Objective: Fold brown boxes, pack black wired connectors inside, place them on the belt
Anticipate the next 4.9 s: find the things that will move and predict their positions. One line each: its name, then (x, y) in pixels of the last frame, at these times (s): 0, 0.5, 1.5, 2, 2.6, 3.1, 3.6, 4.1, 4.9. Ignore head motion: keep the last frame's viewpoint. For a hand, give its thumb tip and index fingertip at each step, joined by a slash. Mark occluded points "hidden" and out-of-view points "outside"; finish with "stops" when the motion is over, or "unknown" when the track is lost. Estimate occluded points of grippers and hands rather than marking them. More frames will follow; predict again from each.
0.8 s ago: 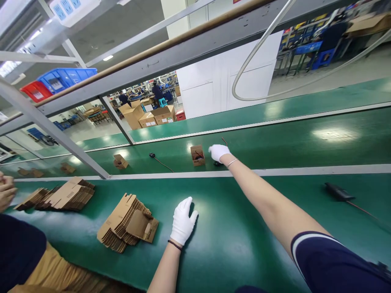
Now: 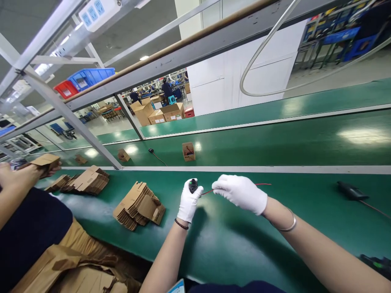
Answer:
small brown cardboard box: hidden hidden (165, 195) (165, 195) (192, 197) (198, 198) (196, 194) (223, 148) (142, 159)
small brown cardboard box: (153, 210) (153, 210) (153, 210) (153, 210) (153, 210) (153, 210) (153, 210) (165, 203) (207, 191)
black wired connector: (193, 186) (194, 192) (192, 199) (196, 197) (198, 194) hidden hidden hidden hidden
black wired connector: (351, 191) (351, 191) (351, 191) (351, 191) (351, 191) (351, 191) (351, 191) (351, 191) (273, 177)
left hand: (202, 185)/(196, 179) (202, 188)/(192, 177) (201, 197)/(193, 185) (201, 211)/(191, 184) (184, 185)/(182, 173) (205, 209)/(200, 194) (199, 208)/(192, 190) (169, 210)/(168, 212) (241, 206)/(234, 193)
right hand: (214, 188)/(214, 189) (207, 190)/(200, 186) (196, 200)/(195, 200) (204, 192)/(201, 195) (211, 191)/(207, 196) (204, 201)/(205, 203) (201, 207)/(203, 206) (218, 158)/(219, 154) (273, 183)/(279, 181)

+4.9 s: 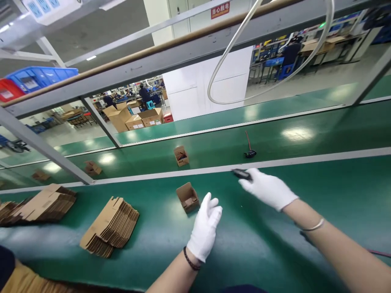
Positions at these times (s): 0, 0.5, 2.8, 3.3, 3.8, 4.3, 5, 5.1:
small brown cardboard box: (188, 198) (188, 198) (188, 198) (191, 200) (188, 193) (204, 150) (185, 154) (185, 154)
small brown cardboard box: hidden hidden (140, 198) (140, 198) (140, 198) (156, 196) (189, 194) (187, 193)
black wired connector: (242, 174) (190, 208) (182, 212) (189, 201) hidden hidden hidden hidden
black wired connector: hidden hidden hidden (292, 150) (292, 150) (292, 150) (271, 147) (261, 145)
left hand: (218, 207)/(212, 194) (197, 211)/(196, 204) (187, 212)/(176, 198) unknown
right hand: (242, 180)/(247, 177) (206, 198)/(204, 200) (186, 212)/(184, 208) (190, 196)/(190, 198) (191, 205)/(191, 206) (206, 154)/(208, 149) (262, 150)/(267, 149) (254, 151)/(258, 149)

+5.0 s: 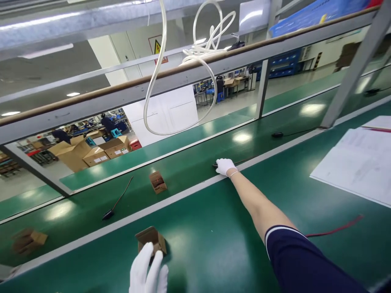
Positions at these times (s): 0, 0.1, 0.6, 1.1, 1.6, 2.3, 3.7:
small brown cardboard box: (152, 242) (149, 241) (143, 245) (143, 245) (143, 245) (143, 245) (153, 199)
black wired connector: (216, 165) (207, 166) (119, 270) (127, 292) outside outside hidden
left hand: (159, 260)/(159, 246) (172, 260)/(172, 243) (148, 241)/(145, 229) (165, 265)/(152, 234) (160, 273)/(157, 253) (152, 260)/(136, 243) (94, 260)/(83, 254)
right hand: (216, 165)/(219, 163) (209, 168)/(212, 165) (166, 250)/(164, 246) (156, 245)/(153, 242) (152, 261)/(155, 264) (139, 271)/(140, 272) (162, 202)/(161, 207)

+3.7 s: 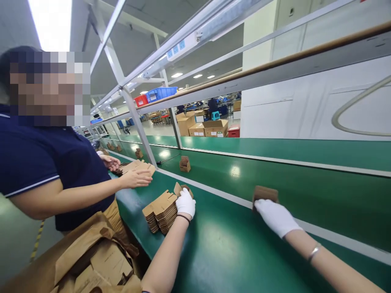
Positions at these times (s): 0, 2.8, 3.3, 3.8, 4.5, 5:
small brown cardboard box: (265, 198) (187, 169) stops
small brown cardboard box: (182, 191) (223, 217) (223, 217) (223, 217) (231, 221) (228, 218)
black wired connector: hidden hidden hidden (245, 257) (233, 224) hidden

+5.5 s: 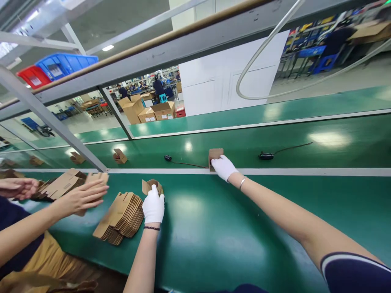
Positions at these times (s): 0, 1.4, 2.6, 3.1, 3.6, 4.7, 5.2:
small brown cardboard box: (216, 159) (149, 166) stops
small brown cardboard box: (152, 188) (189, 193) (189, 193) (189, 193) (191, 196) (197, 148) (197, 148)
black wired connector: (266, 155) (205, 218) (195, 212) (189, 219) (186, 199) hidden hidden
black wired connector: hidden (289, 167) (289, 167) (289, 167) (289, 167) (289, 167) (213, 162)
left hand: (172, 205)/(173, 197) (220, 225)/(213, 202) (205, 212)/(194, 193) (198, 214)/(180, 194) (194, 204)/(187, 182) (194, 204)/(196, 194) (204, 190)/(198, 180)
right hand: (215, 164)/(214, 166) (215, 198)/(213, 198) (193, 216)/(194, 214) (191, 210)/(192, 208) (190, 195)/(190, 194) unknown

